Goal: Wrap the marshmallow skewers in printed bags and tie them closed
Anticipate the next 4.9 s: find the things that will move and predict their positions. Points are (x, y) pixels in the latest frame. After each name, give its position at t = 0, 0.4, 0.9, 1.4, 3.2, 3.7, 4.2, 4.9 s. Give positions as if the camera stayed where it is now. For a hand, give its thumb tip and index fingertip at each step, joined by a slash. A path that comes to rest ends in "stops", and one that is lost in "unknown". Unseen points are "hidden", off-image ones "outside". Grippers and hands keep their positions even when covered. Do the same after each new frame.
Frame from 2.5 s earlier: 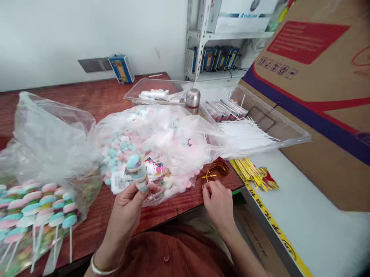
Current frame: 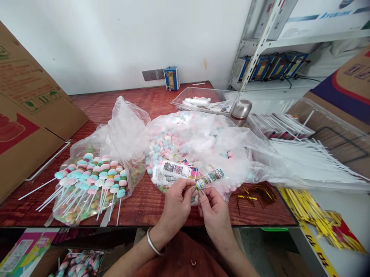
wrapped marshmallow skewer with blue top: (209, 178) (207, 178) (205, 174) (203, 170) (62, 244) hidden hidden hidden
left hand: (191, 188)/(196, 187) (193, 187)/(196, 187) (198, 188)/(199, 187) (194, 184)/(200, 185) (84, 244)/(85, 237) (111, 251)/(107, 268) (189, 179)/(196, 175) (182, 166)/(183, 170)
right hand: (199, 191)/(199, 198) (199, 191)/(198, 197) (202, 187)/(200, 194) (200, 188)/(196, 187) (159, 202)/(158, 198) (191, 171)/(190, 164) (193, 164)/(188, 164) (197, 172)/(200, 184)

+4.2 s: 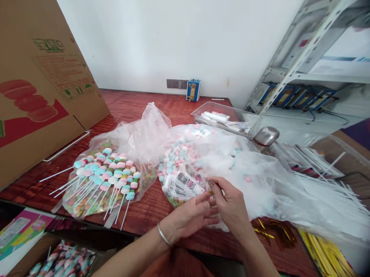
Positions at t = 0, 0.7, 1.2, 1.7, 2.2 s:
left hand: (209, 200)/(216, 196) (202, 183)/(200, 186) (194, 180)/(192, 185) (201, 187)/(200, 188) (192, 183)/(195, 185)
right hand: (213, 183)/(206, 181) (216, 193)/(217, 206) (222, 199)/(222, 193) (213, 201)/(206, 198) (206, 204)/(204, 198)

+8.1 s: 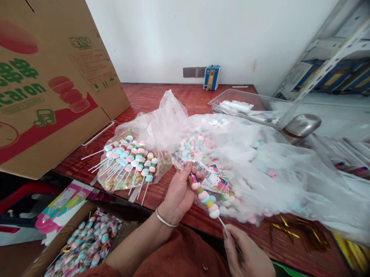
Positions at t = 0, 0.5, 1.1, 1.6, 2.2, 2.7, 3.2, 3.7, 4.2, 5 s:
printed clear wrapper bag: (184, 165) (190, 170) (198, 164) (198, 164) (195, 166) (198, 167) (196, 171) (198, 172) (196, 170) (199, 171)
pastel marshmallow skewer with pink ends: (204, 197) (205, 196) (210, 192) (213, 189) (210, 189) (211, 188) (206, 190) (208, 189) (208, 190) (208, 186)
left hand: (193, 161)/(192, 165) (199, 166)/(200, 168) (201, 164)/(202, 167) (208, 169)/(211, 170) (204, 163)/(205, 171) (205, 167)/(213, 174) (202, 164)/(205, 171) (200, 162)/(206, 170) (199, 162)/(202, 168) (201, 163)/(207, 169)
right hand: (224, 236)/(220, 228) (221, 223)/(210, 225) (225, 222)/(222, 216) (227, 214)/(222, 212) (220, 216)/(217, 213) (226, 207)/(218, 215) (218, 212)/(216, 206) (222, 207)/(216, 217) (221, 212)/(216, 220) (225, 210)/(218, 221)

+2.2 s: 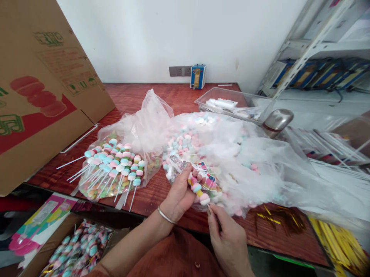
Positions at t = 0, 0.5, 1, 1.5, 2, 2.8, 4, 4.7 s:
printed clear wrapper bag: (182, 166) (185, 167) (183, 170) (185, 172) (183, 170) (186, 171) (189, 170) (193, 169)
pastel marshmallow skewer with pink ends: (197, 188) (199, 187) (194, 189) (195, 188) (195, 189) (195, 184) (195, 182) (201, 179)
left hand: (191, 163)/(192, 171) (192, 166)/(200, 173) (189, 164)/(192, 170) (187, 162)/(193, 169) (186, 161)/(189, 167) (187, 163)/(194, 168) (194, 165)/(199, 169) (205, 177)/(213, 181)
right hand: (208, 213)/(205, 211) (213, 204)/(207, 212) (205, 209)/(204, 204) (208, 204)/(203, 215) (208, 210)/(204, 218) (212, 207)/(205, 218) (207, 204)/(202, 206) (213, 204)/(206, 203)

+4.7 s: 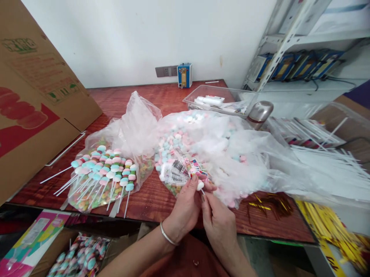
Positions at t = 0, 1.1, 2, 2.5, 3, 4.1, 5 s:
printed clear wrapper bag: (184, 167) (181, 166) (186, 170) (187, 169) (185, 171) (188, 168) (199, 162)
pastel marshmallow skewer with pink ends: (193, 176) (191, 181) (191, 179) (191, 177) (190, 179) (194, 175) (202, 171)
left hand: (195, 174)/(203, 177) (187, 163)/(192, 168) (190, 164)/(193, 168) (188, 167)/(199, 170) (186, 162)/(191, 171) (199, 172)/(195, 165) (210, 182)/(207, 172)
right hand: (205, 199)/(200, 199) (204, 198)/(198, 207) (199, 199)/(198, 195) (201, 191)/(199, 201) (206, 204)/(202, 199) (211, 206)/(208, 199) (207, 200)/(199, 199)

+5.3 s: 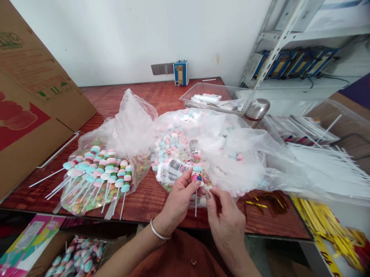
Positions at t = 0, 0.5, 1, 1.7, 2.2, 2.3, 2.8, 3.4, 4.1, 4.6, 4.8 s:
printed clear wrapper bag: (197, 162) (201, 165) (195, 178) (191, 168) (196, 169) (196, 170) (196, 168) (182, 168) (191, 169) (195, 170) (197, 172)
pastel marshmallow skewer with pink ends: (197, 171) (201, 172) (195, 182) (191, 170) (196, 170) (196, 170) (196, 169) (182, 168) (191, 170) (195, 170) (197, 172)
left hand: (202, 180)/(203, 174) (204, 181)/(201, 168) (194, 170)/(199, 168) (200, 180)/(198, 173) (200, 187)/(198, 168) (200, 184)/(197, 167) (196, 178)/(192, 164) (188, 160)/(186, 159) (199, 175)/(211, 179) (202, 179)/(208, 182) (207, 183)/(213, 187)
right hand: (208, 195)/(205, 192) (206, 188)/(204, 187) (205, 191)/(201, 193) (198, 195)/(194, 195) (200, 183)/(195, 181) (200, 183)/(196, 182) (198, 182)/(197, 188) (200, 195)/(199, 188) (202, 194)/(200, 197) (205, 196)/(200, 190) (206, 195)/(200, 190)

